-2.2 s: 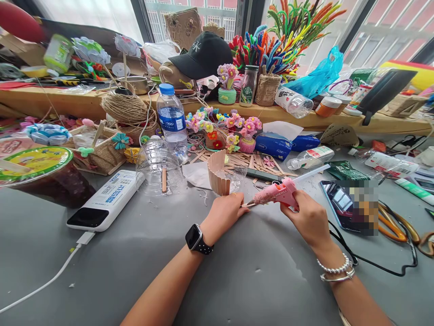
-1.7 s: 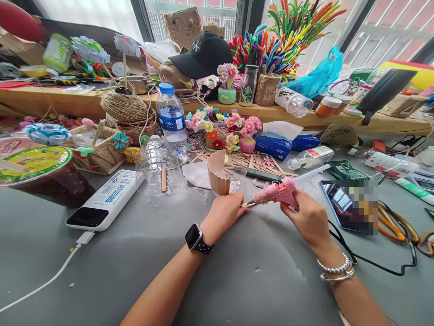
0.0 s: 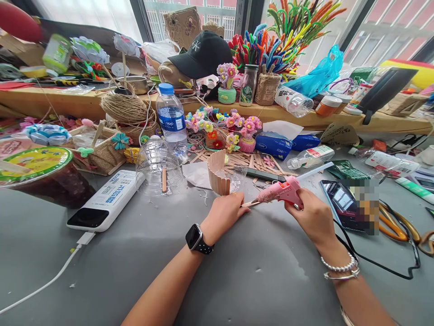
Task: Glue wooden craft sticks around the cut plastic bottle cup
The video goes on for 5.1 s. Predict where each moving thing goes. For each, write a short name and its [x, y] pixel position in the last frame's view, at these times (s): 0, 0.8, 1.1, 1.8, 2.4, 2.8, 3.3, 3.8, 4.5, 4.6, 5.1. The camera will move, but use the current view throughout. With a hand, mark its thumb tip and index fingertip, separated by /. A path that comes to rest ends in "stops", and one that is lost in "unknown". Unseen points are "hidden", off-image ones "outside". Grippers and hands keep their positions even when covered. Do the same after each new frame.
pink hot glue gun: [285, 190] [292, 189] [293, 189] [296, 187] [298, 187] stops
right hand: [290, 199]/[292, 198] [294, 196]/[299, 193] [294, 196]/[300, 193] [296, 195]/[303, 193] [299, 196]/[305, 193] [301, 196]/[307, 192] stops

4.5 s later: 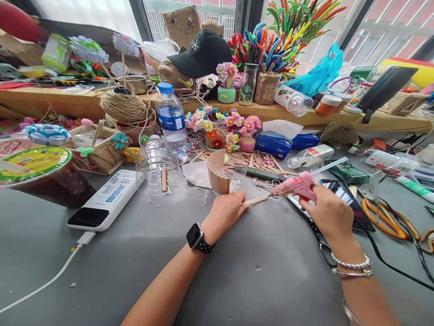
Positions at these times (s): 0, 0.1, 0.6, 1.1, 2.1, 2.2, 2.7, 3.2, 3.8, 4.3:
pink hot glue gun: [300, 186] [300, 186] [300, 186] [302, 184] [288, 192] stops
wooden craft stick: [256, 200] [256, 200] [257, 200] [258, 200] [267, 187] [266, 187] [270, 190] [270, 190] [269, 191] [263, 182]
left hand: [247, 206]/[241, 205] [247, 206]/[241, 205] [248, 206]/[241, 205] [250, 204]/[243, 205] [255, 197]/[244, 198] [254, 196]/[244, 198] [256, 198]/[246, 201] [255, 197]/[245, 199] [254, 196]/[245, 200] [249, 189]/[240, 193]
right hand: [302, 195]/[308, 191] [302, 195]/[308, 190] [303, 196]/[308, 192] [302, 197]/[310, 193] [285, 200]/[295, 200] [283, 199]/[296, 195] [288, 201]/[283, 190] [286, 200]/[280, 198] [296, 194]/[295, 193] [304, 191]/[307, 194]

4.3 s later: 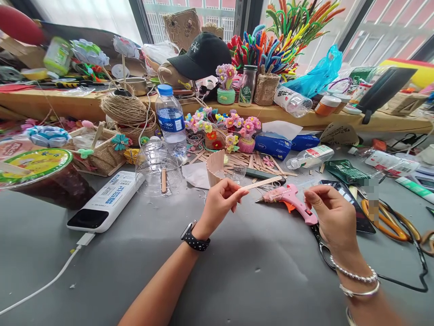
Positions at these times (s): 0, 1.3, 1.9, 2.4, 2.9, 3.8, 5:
wooden craft stick: [262, 183] [263, 194] [262, 193] [268, 194] [265, 191] stops
left hand: [248, 190]/[239, 194] [254, 203]/[244, 205] [250, 200]/[246, 204] [249, 204]/[253, 207] [251, 205]/[254, 208] [257, 198]/[256, 212] [261, 198]/[256, 214]
right hand: [304, 192]/[306, 195] [292, 197]/[295, 204] [270, 205]/[267, 200] [267, 207]/[261, 202] [267, 206]/[261, 203] [267, 209]/[264, 205] [265, 211]/[263, 206]

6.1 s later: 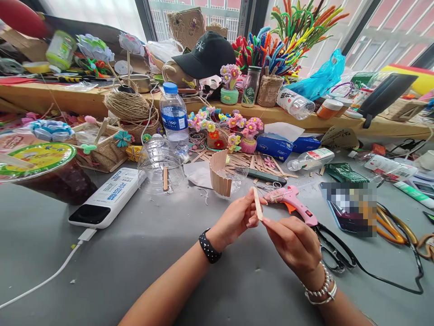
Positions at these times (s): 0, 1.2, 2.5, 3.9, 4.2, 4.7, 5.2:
wooden craft stick: [258, 204] [254, 198] [271, 187] [241, 148] [251, 146] [260, 139] [248, 172]
cut plastic bottle cup lined with craft sticks: [225, 176] [225, 176] [226, 175] [230, 192] [233, 191] [234, 189] [228, 184]
left hand: [254, 188]/[267, 204] [253, 185]/[257, 198] [230, 184]/[231, 187] [240, 192]/[224, 160] [244, 192]/[223, 165] [245, 194]/[233, 174] [235, 185]/[224, 167]
right hand: [269, 223]/[265, 222] [267, 217]/[271, 212] [289, 205]/[287, 206] [260, 158]/[254, 165] [272, 153]/[264, 162] [279, 150]/[273, 158] [266, 163]/[272, 175]

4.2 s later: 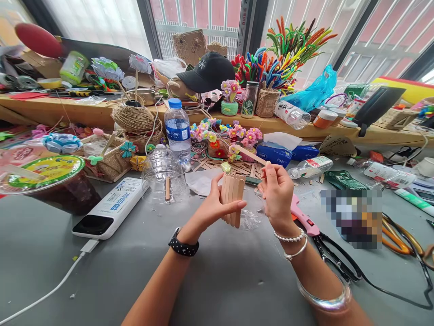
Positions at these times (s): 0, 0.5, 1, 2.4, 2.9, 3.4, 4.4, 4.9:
wooden craft stick: [252, 156] [260, 150] [249, 181] [254, 179] [254, 197] [252, 200] stops
cut plastic bottle cup lined with craft sticks: [235, 200] [235, 198] [230, 193] [236, 192] [243, 194] [244, 195] stops
left hand: [245, 202]/[224, 174] [246, 203]/[234, 183] [237, 194]/[225, 176] [242, 207]/[229, 177] [243, 220]/[236, 182] [245, 219]/[238, 183] [244, 216]/[239, 184] [243, 207]/[238, 184]
right hand: [272, 163]/[264, 171] [279, 160]/[273, 167] [266, 173]/[273, 184] [273, 176]/[281, 189] [272, 191]/[280, 203] [270, 193]/[277, 205] [268, 193]/[275, 207] [268, 194]/[273, 206]

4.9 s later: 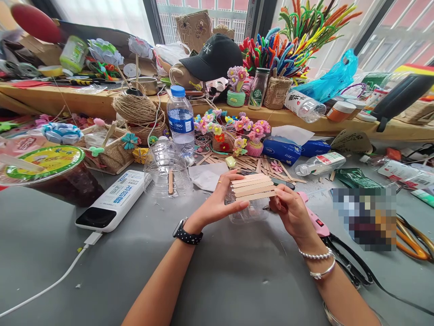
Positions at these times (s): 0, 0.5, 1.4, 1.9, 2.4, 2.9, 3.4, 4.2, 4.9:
left hand: [250, 205]/[244, 180] [242, 190]/[244, 180] [244, 197]/[244, 181] [245, 198]/[243, 181] [245, 198]/[244, 180] [245, 198]/[244, 181] [245, 199]/[244, 181] [245, 198]/[244, 181] [239, 189]/[244, 181]

